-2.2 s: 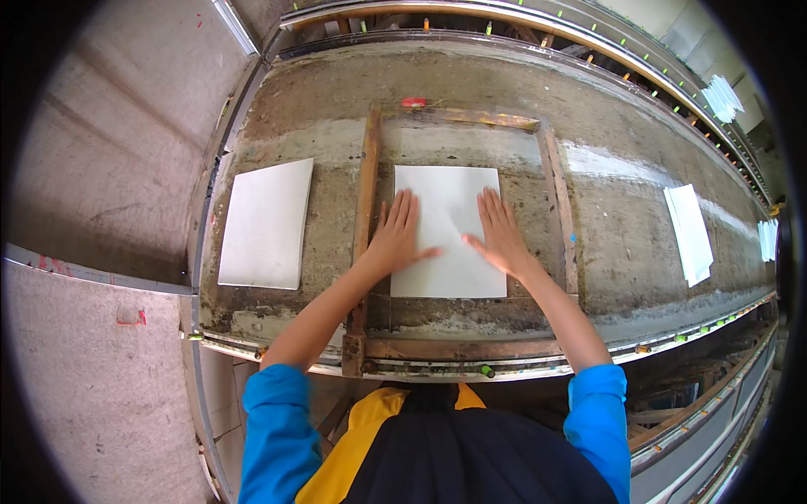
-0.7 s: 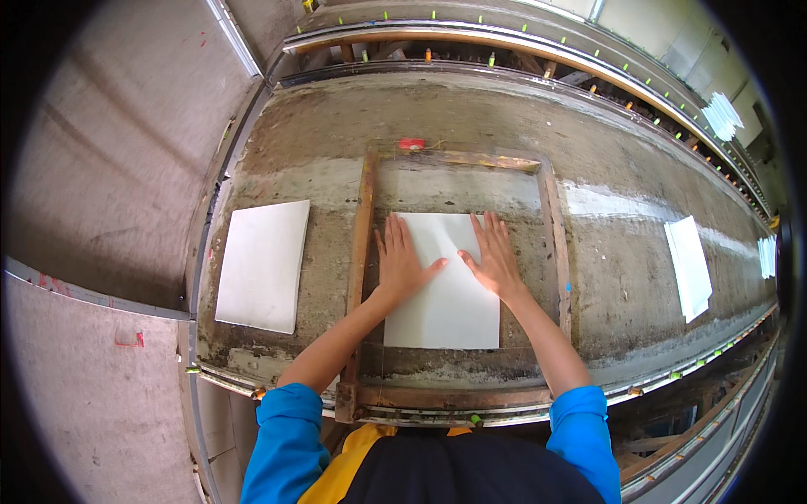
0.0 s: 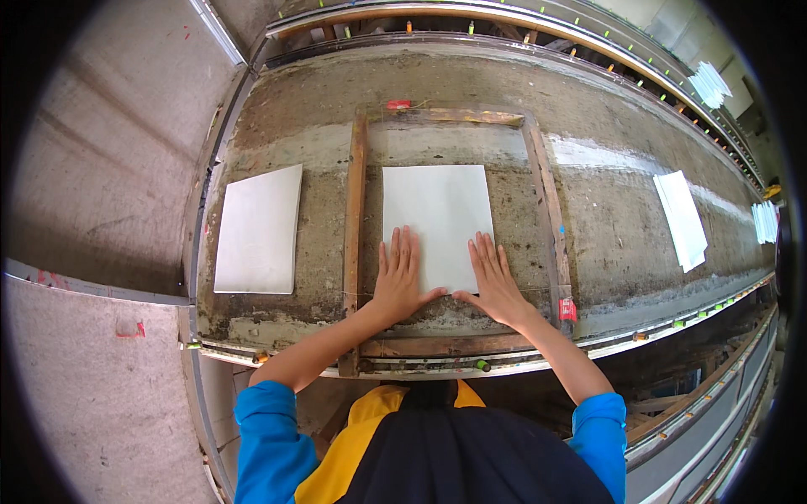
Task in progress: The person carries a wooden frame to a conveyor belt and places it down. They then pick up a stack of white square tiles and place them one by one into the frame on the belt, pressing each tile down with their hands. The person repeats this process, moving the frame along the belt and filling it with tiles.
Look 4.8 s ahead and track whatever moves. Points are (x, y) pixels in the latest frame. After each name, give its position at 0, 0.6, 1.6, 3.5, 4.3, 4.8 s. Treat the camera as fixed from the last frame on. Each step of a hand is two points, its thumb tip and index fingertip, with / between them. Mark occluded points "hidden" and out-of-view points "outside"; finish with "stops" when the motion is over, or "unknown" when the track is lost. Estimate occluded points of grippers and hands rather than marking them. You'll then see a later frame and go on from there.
wooden frame with red tags: (451, 229) (451, 229) (466, 207) (597, 220) (598, 231) (597, 233)
left hand: (444, 290)/(412, 234) (439, 280)/(402, 216) (365, 226)/(339, 191) (533, 237)/(514, 202) (534, 248)/(518, 214) (536, 251)/(521, 218)
right hand: (457, 293)/(475, 241) (476, 277)/(500, 224) (565, 228)/(587, 207) (641, 237)/(651, 221) (641, 246)/(651, 228) (641, 251)/(652, 232)

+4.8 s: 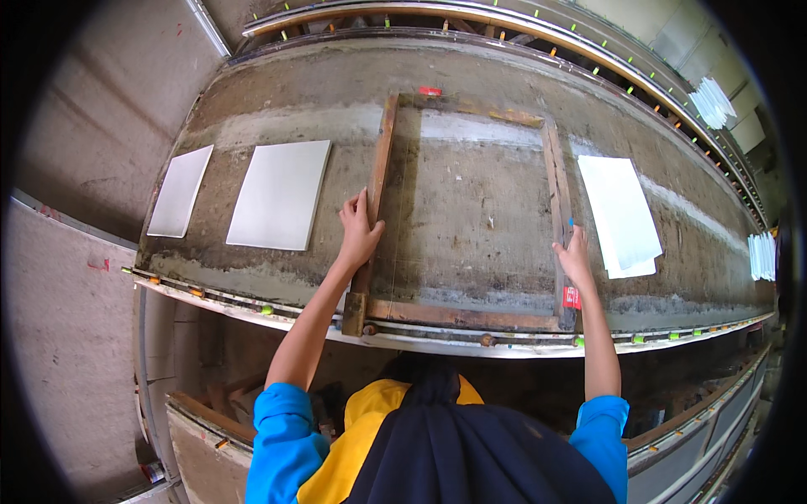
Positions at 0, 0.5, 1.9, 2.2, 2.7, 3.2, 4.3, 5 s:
white rectangular tile: (620, 213) (620, 213) (623, 210) (599, 207) (607, 200) (643, 181) (465, 196) (463, 200)
left hand: (379, 223)/(361, 188) (379, 219)/(364, 179) (592, 220)/(587, 183) (591, 210)/(574, 184) (594, 207)/(581, 187) (617, 202)/(610, 164) (397, 203)/(401, 185) (405, 211)/(402, 195)
right hand: (553, 246)/(573, 224) (553, 245)/(574, 224) (639, 244)/(646, 229) (629, 224)/(641, 209) (641, 215)/(640, 203) (680, 213)/(674, 197) (513, 188)/(520, 181) (508, 188)/(517, 183)

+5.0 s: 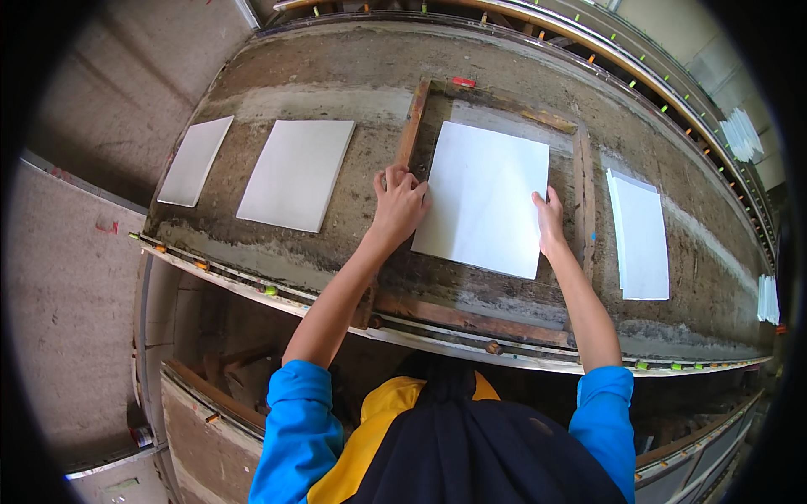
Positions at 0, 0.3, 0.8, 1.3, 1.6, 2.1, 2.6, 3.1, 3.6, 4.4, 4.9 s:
left hand: (424, 203)/(422, 186) (424, 207)/(421, 190) (419, 206)/(413, 191) (420, 205)/(414, 191) (420, 205)/(414, 193) (419, 206)/(414, 193) (417, 206)/(412, 190) (468, 220)/(451, 182) (464, 169)/(447, 135) (460, 266)/(449, 198) (457, 276)/(453, 204)
right hand: (532, 192)/(541, 187) (530, 192)/(539, 187) (526, 193)/(537, 187) (526, 194)/(538, 189) (521, 196)/(537, 188) (518, 199)/(536, 188) (518, 201)/(534, 182) (476, 228)/(485, 197) (497, 177)/(515, 152) (484, 280)/(510, 224) (475, 277)/(507, 220)

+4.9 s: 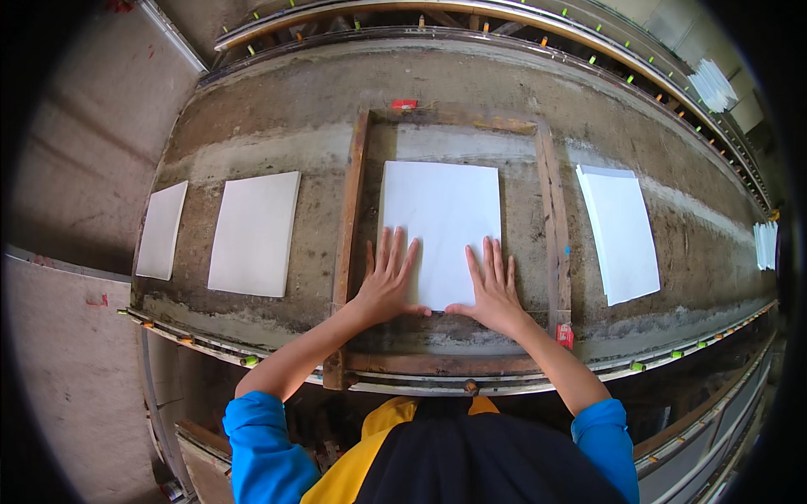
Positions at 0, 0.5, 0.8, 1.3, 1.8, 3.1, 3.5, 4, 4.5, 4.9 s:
left hand: (429, 314)/(414, 242) (377, 303)/(402, 241) (381, 303)/(392, 234) (444, 201)/(416, 160) (441, 199)/(413, 159) (425, 203)/(392, 168) (430, 321)/(398, 275) (415, 323)/(391, 297) (403, 324)/(381, 299) (415, 297)/(384, 255)
right hand: (449, 312)/(474, 247) (485, 318)/(487, 247) (484, 308)/(492, 249) (472, 198)/(484, 172) (473, 192)/(476, 162) (472, 206)/(478, 173) (460, 318)/(471, 265) (478, 328)/(479, 296) (428, 310)/(436, 302) (468, 300)/(494, 287)

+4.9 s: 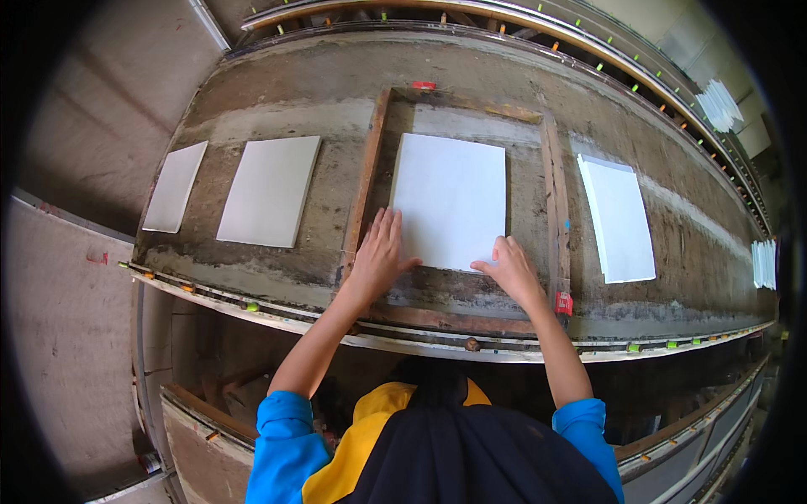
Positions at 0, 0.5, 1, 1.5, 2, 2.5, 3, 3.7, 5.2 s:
wooden frame with red tags: (459, 208) (459, 208) (459, 208) (459, 208) (461, 199) (572, 136) (685, 215) (631, 215) (603, 230)
left hand: (422, 258)/(396, 216) (432, 249)/(399, 196) unknown
right hand: (472, 266)/(497, 258) (482, 242)/(508, 227) (482, 176)/(491, 152) (540, 223)/(560, 196) (550, 249)/(576, 212) (656, 205)/(676, 180) (711, 258)/(720, 242) (676, 252)/(684, 229) (646, 261)/(655, 241)

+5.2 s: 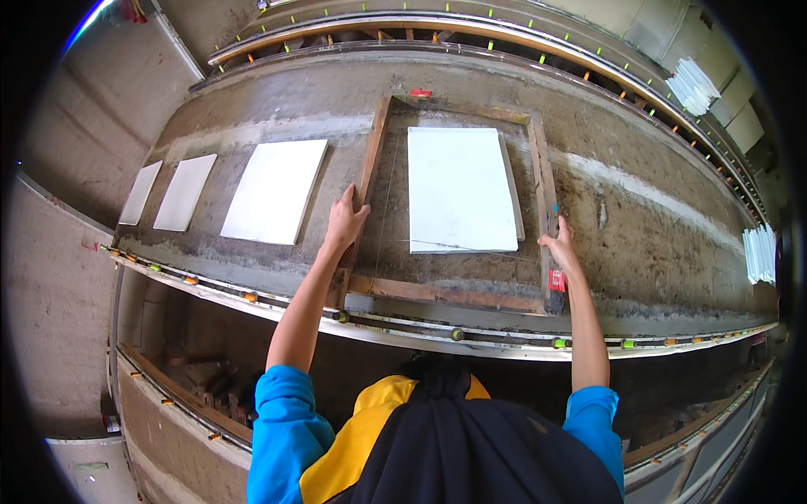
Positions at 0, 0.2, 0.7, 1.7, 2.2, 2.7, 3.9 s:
stack of white tiles: (463, 190) (463, 190) (461, 191) (607, 138) (594, 151) (601, 150) (601, 150)
white rectangular tile: (459, 189) (459, 189) (460, 190) (608, 138) (594, 150) (601, 151) (476, 155)
left hand: (366, 208)/(350, 185) (396, 195)/(377, 167) (432, 183)/(405, 184) (586, 148)/(570, 121) (574, 161)/(559, 141) (582, 160)/(565, 142) (386, 164)/(382, 143)
right hand: (539, 238)/(559, 215) (530, 210)/(555, 185) (494, 187)/(524, 180) (634, 155)/(640, 159) (610, 163)/(619, 160) (606, 169)/(621, 156) (523, 146)/(529, 139)

